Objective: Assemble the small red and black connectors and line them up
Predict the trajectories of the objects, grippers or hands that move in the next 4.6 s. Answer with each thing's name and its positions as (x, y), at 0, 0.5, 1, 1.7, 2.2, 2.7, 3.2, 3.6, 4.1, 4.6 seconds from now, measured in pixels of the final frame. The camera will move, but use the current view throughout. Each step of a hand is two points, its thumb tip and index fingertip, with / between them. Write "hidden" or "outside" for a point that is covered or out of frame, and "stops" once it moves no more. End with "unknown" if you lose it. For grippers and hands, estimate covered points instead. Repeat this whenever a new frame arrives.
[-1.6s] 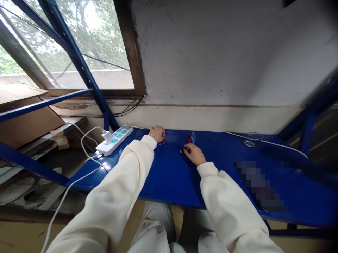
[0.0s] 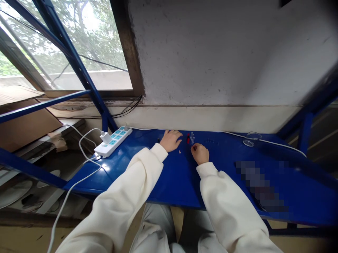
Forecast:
red connector: (188, 141) (188, 141) (187, 140) (184, 141) (181, 143) (180, 142) (185, 144) (183, 145) (175, 137) (166, 141)
left hand: (181, 140)/(183, 136) (187, 146)/(190, 139) (184, 142)/(185, 143) (183, 142)/(183, 142) (179, 145)/(179, 143) (178, 144)/(178, 142) (183, 149)/(184, 140) (181, 147)/(182, 146) (173, 136)/(173, 136) (164, 138)/(166, 139)
right hand: (194, 147)/(193, 148) (194, 147)/(194, 148) (194, 146)/(195, 145) (193, 144)/(194, 144) (191, 144)/(191, 145) (185, 147)/(185, 148) (186, 146)/(186, 147) (186, 147)/(184, 145) stops

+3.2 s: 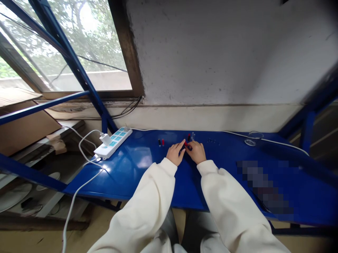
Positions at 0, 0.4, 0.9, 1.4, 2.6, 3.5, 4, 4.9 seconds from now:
red connector: (186, 144) (184, 146) (176, 138) (167, 141) hidden (166, 142) stops
black connector: (189, 139) (189, 139) (189, 139) (189, 139) (189, 139) (188, 140) (180, 144) (180, 142)
left hand: (184, 150)/(185, 141) (182, 148)/(183, 146) (174, 136)/(174, 136) (165, 139)/(166, 140) (176, 142)/(177, 139) (187, 140)/(187, 140) (181, 144)/(180, 143) (178, 143)/(177, 142)
right hand: (187, 147)/(187, 147) (187, 147)/(185, 146) (186, 147)/(185, 144) (186, 147)/(185, 146) (191, 146)/(190, 144) (190, 146)/(191, 141) (189, 145)/(191, 140) (192, 141)/(190, 140)

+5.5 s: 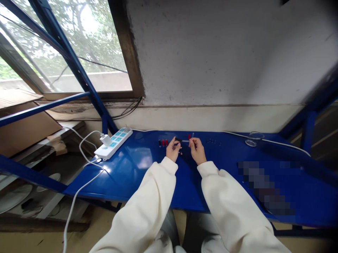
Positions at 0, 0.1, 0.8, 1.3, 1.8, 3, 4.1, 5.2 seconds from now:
black connector: (179, 141) (180, 141) (186, 144) (186, 145) (178, 135) (171, 141) stops
red connector: (190, 137) (190, 137) (190, 137) (190, 137) (190, 137) (190, 137) (190, 137) (186, 143)
left hand: (180, 143)/(176, 137) (181, 143)/(176, 136) (184, 145)/(182, 143) (185, 147)/(185, 145) (178, 135)/(179, 134) (170, 140)/(171, 139) (186, 145)/(189, 133) (183, 145)/(183, 144)
right hand: (192, 142)/(191, 141) (192, 141)/(191, 141) (191, 146)/(188, 138) (191, 147)/(188, 139) (190, 148)/(188, 138) (189, 149)/(185, 141) (194, 149)/(193, 141) (189, 145)/(191, 140)

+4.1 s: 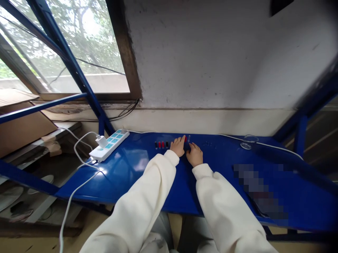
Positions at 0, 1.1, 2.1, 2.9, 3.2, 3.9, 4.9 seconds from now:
red connector: (186, 139) (182, 146) (179, 145) (177, 144) (182, 142) (182, 149) (176, 153)
clear plastic sleeve: (189, 137) (189, 137) (186, 143) (184, 143) (186, 142) hidden hidden
left hand: (182, 147)/(185, 136) (179, 147)/(179, 147) (177, 147)/(175, 147) (175, 145)/(173, 146) (180, 147)/(178, 142) (181, 150)/(182, 150) (169, 149)/(168, 147)
right hand: (190, 151)/(189, 144) (185, 147)/(187, 143) (191, 141)/(191, 141) (190, 142)/(189, 142) (189, 142)/(188, 142) (185, 150)/(181, 149) (176, 153)/(176, 151)

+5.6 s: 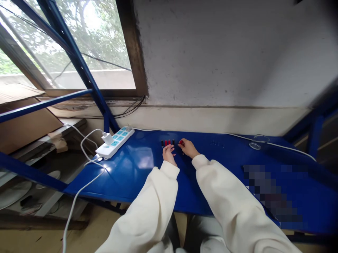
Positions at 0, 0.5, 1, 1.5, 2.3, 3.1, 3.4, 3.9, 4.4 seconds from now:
left hand: (170, 147)/(170, 146) (170, 148)/(171, 146) (179, 145)/(181, 148) (181, 146)/(182, 152) (180, 146)/(182, 151) (180, 146)/(182, 151) (181, 146)/(182, 151) (174, 143)/(176, 149) (174, 144)/(176, 149)
right hand: (179, 145)/(179, 144) (177, 146)/(178, 145) (186, 150)/(185, 145) (189, 151)/(187, 151) (188, 151)/(186, 152) (188, 152)/(186, 152) (188, 152)/(186, 152) (183, 148)/(184, 145) (178, 144)/(179, 145)

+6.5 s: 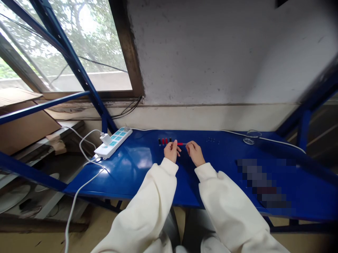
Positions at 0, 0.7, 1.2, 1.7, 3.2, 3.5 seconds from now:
red connector: (181, 144) (181, 146) (179, 146) (180, 146) (191, 136) (189, 134)
right hand: (189, 143)/(187, 148) (189, 141)/(188, 145) (180, 149)/(181, 151) (180, 149)/(181, 150) (192, 139)/(192, 138) (194, 141)/(193, 138)

